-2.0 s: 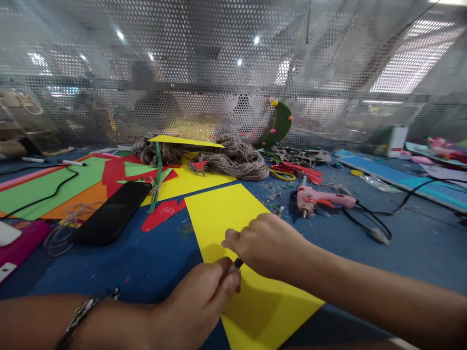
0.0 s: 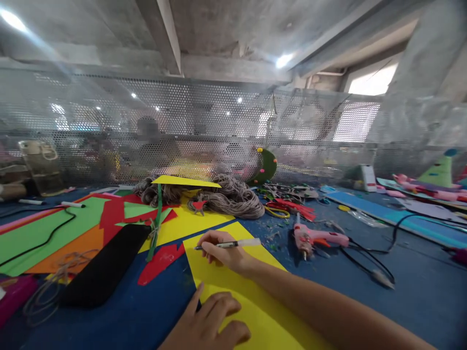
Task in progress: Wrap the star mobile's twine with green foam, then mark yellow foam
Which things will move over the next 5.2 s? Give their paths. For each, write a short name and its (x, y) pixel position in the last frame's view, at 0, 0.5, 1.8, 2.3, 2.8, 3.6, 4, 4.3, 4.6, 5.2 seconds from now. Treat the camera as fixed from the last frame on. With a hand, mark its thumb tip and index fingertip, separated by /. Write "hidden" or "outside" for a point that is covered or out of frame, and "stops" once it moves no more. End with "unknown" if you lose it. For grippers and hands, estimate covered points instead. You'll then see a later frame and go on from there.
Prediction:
black pen with translucent cap: (229, 244) (230, 237) (225, 243) (226, 243) (225, 249) (229, 255) (235, 259) (240, 265) (246, 271) (259, 288)
left hand: (237, 335)/(241, 333) (236, 339)/(241, 331) outside/(240, 349) (197, 317)/(211, 302) (186, 290)/(192, 271) (183, 285)/(189, 268) stops
right hand: (203, 244)/(201, 248) (203, 240)/(209, 241) (200, 245)/(204, 252) (203, 243)/(204, 249) (202, 247)/(205, 254) (206, 250)/(209, 257) (212, 252)/(214, 258) (217, 254)/(219, 262) (221, 258)/(224, 266) (230, 271)/(233, 278)

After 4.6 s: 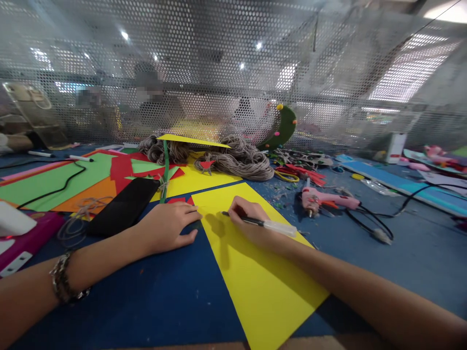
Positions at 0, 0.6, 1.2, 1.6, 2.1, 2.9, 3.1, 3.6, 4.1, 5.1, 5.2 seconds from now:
black pen with translucent cap: (257, 222) (269, 235) (281, 252) (297, 277) (339, 346) (336, 249) (333, 271) (299, 189) (250, 180) (244, 187) (244, 187)
yellow foam sheet: (252, 249) (252, 249) (252, 249) (252, 249) (252, 249) (252, 249) (252, 249) (254, 251) (257, 255) (254, 267) (254, 267)
left hand: (195, 229)/(201, 218) (195, 229)/(200, 219) (195, 230)/(200, 220) (195, 231)/(200, 220) (195, 231)/(199, 220) (195, 229)/(199, 220) (196, 230)/(200, 224) (201, 247)/(210, 238) (196, 245)/(211, 234) (191, 246)/(211, 243) (191, 245)/(211, 243)
right hand: (233, 210)/(235, 217) (241, 220)/(244, 226) (249, 230)/(252, 238) (258, 245)/(261, 254) (277, 288)/(280, 300) (268, 234)/(265, 231) (260, 250)/(262, 254) (238, 195)/(242, 200) (226, 182)/(224, 181) (220, 195)/(229, 201) (220, 194)/(229, 201)

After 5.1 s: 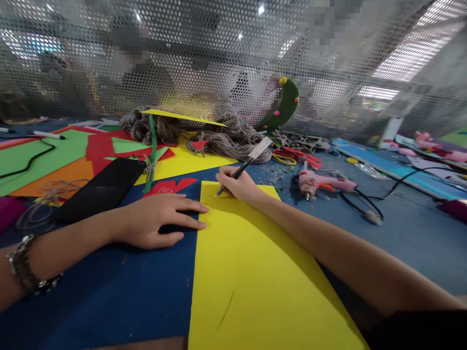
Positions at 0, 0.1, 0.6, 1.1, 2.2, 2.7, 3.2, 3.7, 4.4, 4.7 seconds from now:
black pen with translucent cap: (243, 167) (243, 167) (242, 168) (242, 167) (242, 166) (242, 166) (241, 167) (245, 166) (254, 189) (239, 176)
yellow foam sheet: (252, 253) (252, 253) (252, 253) (252, 253) (252, 253) (252, 253) (252, 253) (252, 253) (250, 254) (247, 238)
right hand: (215, 176)/(225, 183) (215, 175)/(225, 183) (213, 176)/(223, 184) (215, 177)/(226, 184) (219, 180)/(232, 184) (220, 181)/(233, 184) (221, 183)/(234, 185) (224, 173)/(233, 184) (246, 182)/(245, 182) (230, 165)/(230, 164)

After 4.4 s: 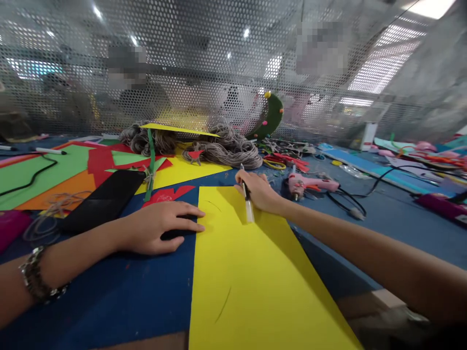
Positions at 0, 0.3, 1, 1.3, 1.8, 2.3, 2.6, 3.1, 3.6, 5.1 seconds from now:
black pen with translucent cap: (247, 193) (233, 181) (248, 183) (247, 182) (247, 182) (248, 181) (247, 181) (247, 180) (247, 180) (257, 190)
yellow foam sheet: (247, 253) (243, 238) stops
left hand: (181, 237)/(204, 231) (184, 249)/(208, 229) (183, 247)/(209, 229) (183, 245)/(210, 227) unknown
right hand: (239, 186)/(239, 186) (224, 172)/(224, 170) (221, 186)/(229, 192) (222, 186)/(229, 192) (222, 187)/(228, 192) (223, 187)/(230, 192) (224, 188)/(231, 192) (225, 189)/(233, 193) (226, 192)/(232, 196) (229, 194)/(238, 197)

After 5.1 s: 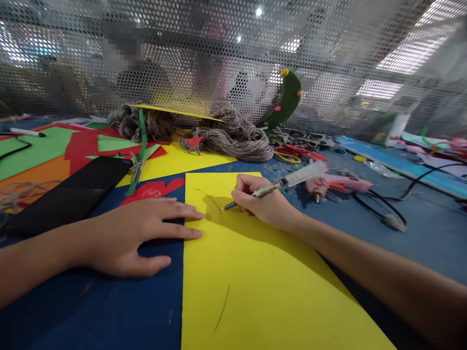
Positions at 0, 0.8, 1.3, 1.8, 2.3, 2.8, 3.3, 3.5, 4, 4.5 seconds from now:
black pen with translucent cap: (271, 188) (272, 186) (272, 188) (270, 187) (269, 188) (278, 188) (294, 208) stops
yellow foam sheet: (249, 250) (249, 250) (249, 250) (249, 250) (249, 250) (249, 250) (259, 251) stops
left hand: (166, 259)/(203, 238) (167, 257)/(202, 237) (167, 257)/(202, 238) (168, 256)/(201, 237) (167, 256)/(202, 237) (166, 256)/(200, 236) (173, 273)/(211, 242) (173, 268)/(211, 242) stops
right hand: (231, 192)/(244, 197) (233, 194)/(247, 198) (230, 194)/(244, 198) (232, 198)/(247, 200) (234, 204)/(247, 205) (236, 185)/(242, 198) (246, 209)/(256, 212) (248, 208)/(259, 216) (249, 207)/(261, 215) (250, 212)/(266, 219)

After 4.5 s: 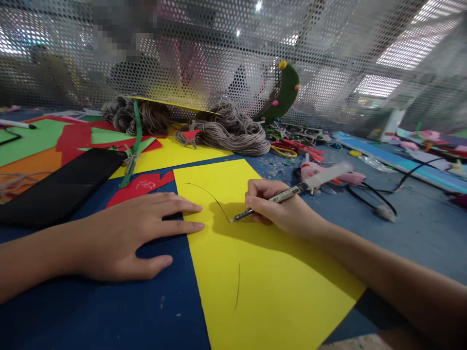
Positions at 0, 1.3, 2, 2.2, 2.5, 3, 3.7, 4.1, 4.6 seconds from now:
black pen with translucent cap: (287, 193) (293, 200) (286, 195) (287, 195) (301, 184) (293, 197) (292, 190) (321, 198) (291, 200)
yellow foam sheet: (252, 238) (252, 238) (252, 238) (252, 238) (252, 238) (252, 238) (252, 238) (225, 207) (224, 210)
left hand: (168, 254)/(204, 229) (167, 253)/(205, 230) (167, 253)/(205, 229) (167, 253)/(205, 229) (167, 253)/(204, 229) (169, 252)/(205, 230) (170, 253)/(205, 231) (174, 234)/(194, 210) (165, 282)/(211, 240)
right hand: (244, 201)/(260, 207) (243, 199)/(249, 202) (243, 194)/(251, 205) (242, 195)/(251, 207) (262, 177)/(265, 191) (241, 196)/(255, 206) (248, 185)/(255, 199) (260, 179)/(253, 179) (238, 198)/(248, 201)

